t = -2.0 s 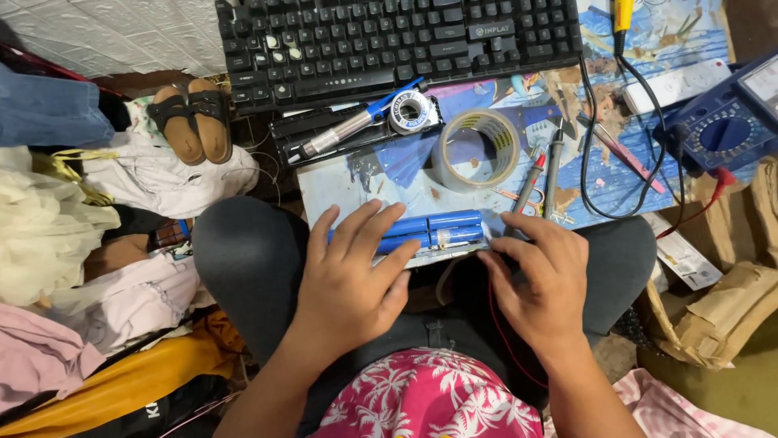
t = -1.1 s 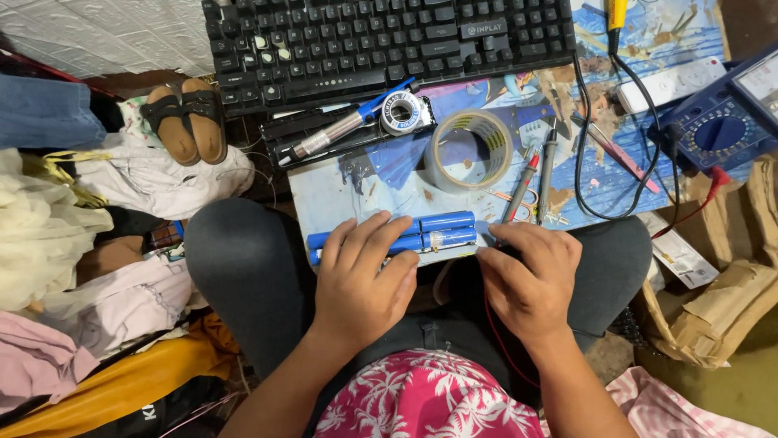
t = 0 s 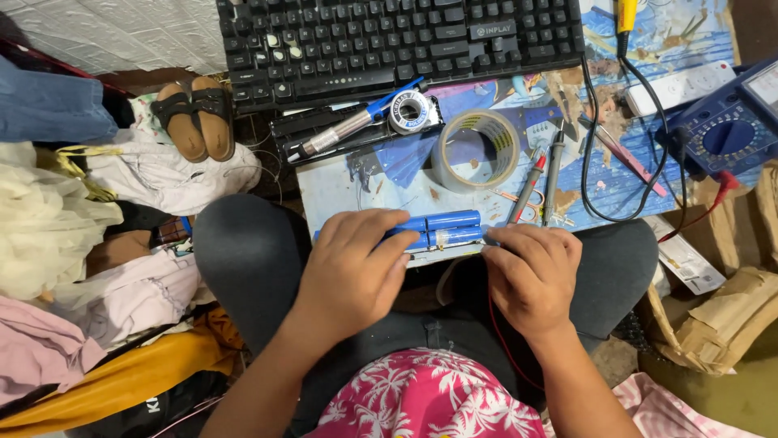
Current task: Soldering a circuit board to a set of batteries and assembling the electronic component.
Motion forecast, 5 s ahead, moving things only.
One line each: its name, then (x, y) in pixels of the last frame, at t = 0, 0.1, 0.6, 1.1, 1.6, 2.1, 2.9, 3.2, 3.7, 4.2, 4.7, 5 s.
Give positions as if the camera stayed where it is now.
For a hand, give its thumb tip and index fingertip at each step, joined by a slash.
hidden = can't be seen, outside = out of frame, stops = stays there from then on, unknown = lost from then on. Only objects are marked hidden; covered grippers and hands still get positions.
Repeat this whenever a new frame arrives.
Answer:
blue battery pack with circuit board: (399, 236) (400, 237) (398, 237) (398, 238) (401, 242) (404, 244) (415, 233) (418, 232) (419, 234) (419, 231) (422, 235) (424, 235)
left hand: (405, 255)/(415, 237) (398, 252)/(413, 232) (414, 255)/(423, 219) (415, 248)/(412, 230) (419, 253)/(422, 219) (431, 246)/(434, 220) (435, 228)/(438, 199) (435, 223)/(438, 195) (436, 223)/(439, 195) (434, 219)/(439, 192) (438, 222)/(439, 194) (439, 223)/(442, 193)
right hand: (489, 245)/(484, 253) (489, 246)/(483, 254) (474, 291)/(474, 291) (439, 271)/(431, 268) (441, 263)/(433, 267) (440, 261)/(432, 268) (438, 252)/(434, 247) (441, 249)/(435, 249) (444, 249)/(436, 250) (431, 256)/(439, 247) (424, 258)/(433, 252) (424, 255)/(438, 239)

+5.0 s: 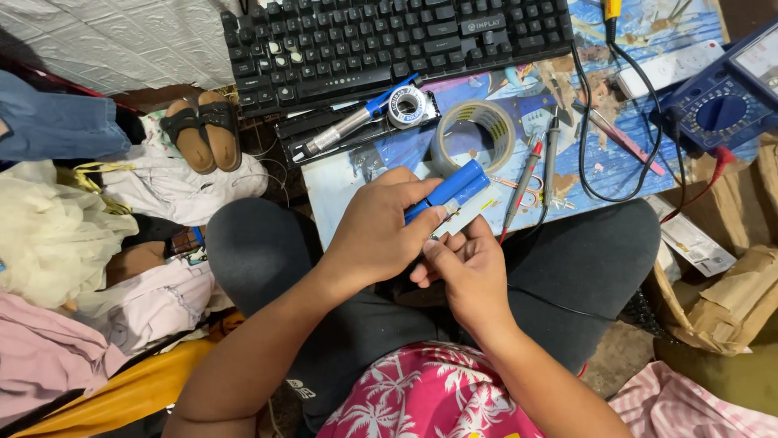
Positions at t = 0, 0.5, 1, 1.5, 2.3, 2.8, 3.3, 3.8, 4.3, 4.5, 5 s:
blue battery pack with circuit board: (427, 224) (426, 222) (425, 220) (423, 220) (424, 219) (426, 219) (428, 217) (428, 218) (427, 215) (427, 213) (428, 207)
left hand: (440, 209)/(441, 182) (439, 209)/(441, 182) (439, 204)/(442, 180) (434, 205)/(441, 179) (434, 202)/(438, 174) (438, 203)/(443, 174) (438, 200)/(441, 173) (441, 203)/(443, 171) (435, 198)/(439, 169) (440, 201)/(442, 171) (434, 189)/(436, 162)
right hand: (428, 244)/(441, 228) (421, 249)/(441, 226) (406, 265)/(433, 229) (406, 263)/(432, 231) (409, 252)/(431, 230) (413, 251)/(436, 231) (424, 254)/(435, 239) (425, 250)/(427, 248) (429, 255)/(428, 247) (437, 251)/(432, 246) (451, 241)/(446, 241)

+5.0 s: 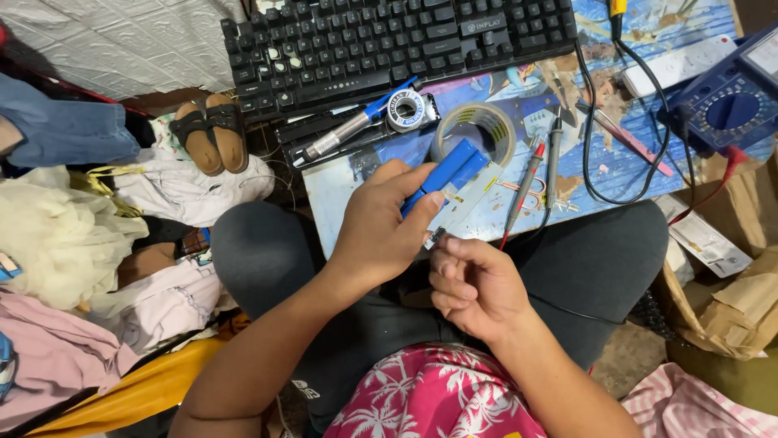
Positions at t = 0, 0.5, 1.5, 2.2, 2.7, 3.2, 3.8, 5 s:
left hand: (432, 193)/(435, 166) (431, 189)/(439, 171) (441, 195)/(450, 173) (441, 199)/(441, 171) (437, 199)/(441, 170) (433, 189)/(434, 159) (435, 197)/(436, 169) (443, 198)/(446, 173)
right hand: (450, 245)/(446, 245) (458, 251)/(427, 243) (451, 244)/(432, 249) (440, 245)/(435, 248) (455, 247)/(443, 253) (475, 244)/(432, 236) (469, 231)/(468, 212) (466, 220)/(474, 196)

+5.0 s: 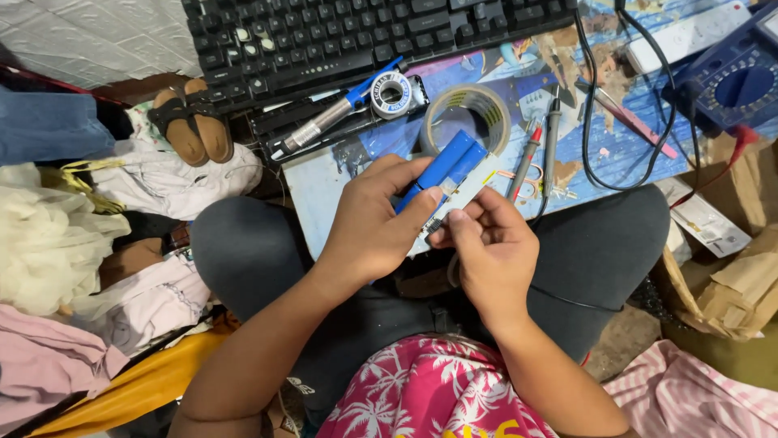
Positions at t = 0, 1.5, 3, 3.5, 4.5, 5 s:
blue battery pack with circuit board: (425, 204) (429, 207) (427, 208) (428, 207) (418, 206) (406, 203)
left hand: (432, 190)/(435, 162) (440, 192)/(440, 164) (435, 196)/(436, 163) (440, 196)/(443, 166) (430, 191)/(431, 168) (420, 183)/(417, 163)
right hand: (458, 211)/(466, 185) (455, 214)/(489, 174) (464, 212)/(485, 183) (462, 208)/(484, 181) (447, 206)/(478, 187) (595, 183)/(599, 176)

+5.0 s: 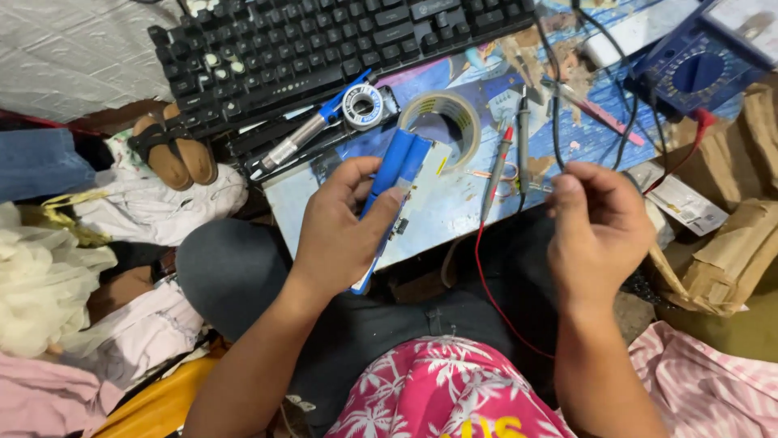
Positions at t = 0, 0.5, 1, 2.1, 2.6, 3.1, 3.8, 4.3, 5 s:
pink tweezers: (598, 113) (586, 112) hidden (448, 233) (428, 221) (427, 222) (428, 221) (428, 220) (519, 157)
right hand: (569, 176)/(572, 169) (582, 111)/(588, 105) (615, 99)/(607, 94) (452, 242)/(439, 228) (432, 231)/(421, 237) (430, 234)/(422, 217) (431, 235)/(425, 217) (430, 235)/(424, 216) (507, 201)/(505, 183)

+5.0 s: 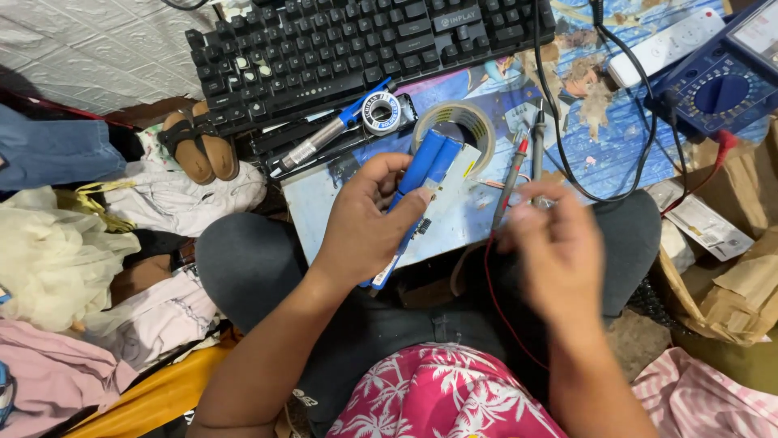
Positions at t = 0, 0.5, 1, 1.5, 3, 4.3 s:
blue battery pack with circuit board: (411, 211) (412, 208) (421, 213) (424, 215) (426, 217) (405, 232)
pink tweezers: (533, 168) (591, 134) (590, 148) stops
left hand: (422, 191)/(420, 168) (428, 189)/(432, 172) (437, 203)/(439, 177) (441, 201)/(447, 177) (445, 201)/(450, 179) (440, 209)/(449, 221)
right hand: (520, 210)/(519, 193) (581, 147)/(599, 125) (493, 184)/(494, 162) (489, 183)/(493, 161) (489, 187)/(498, 161) (464, 205)/(458, 185)

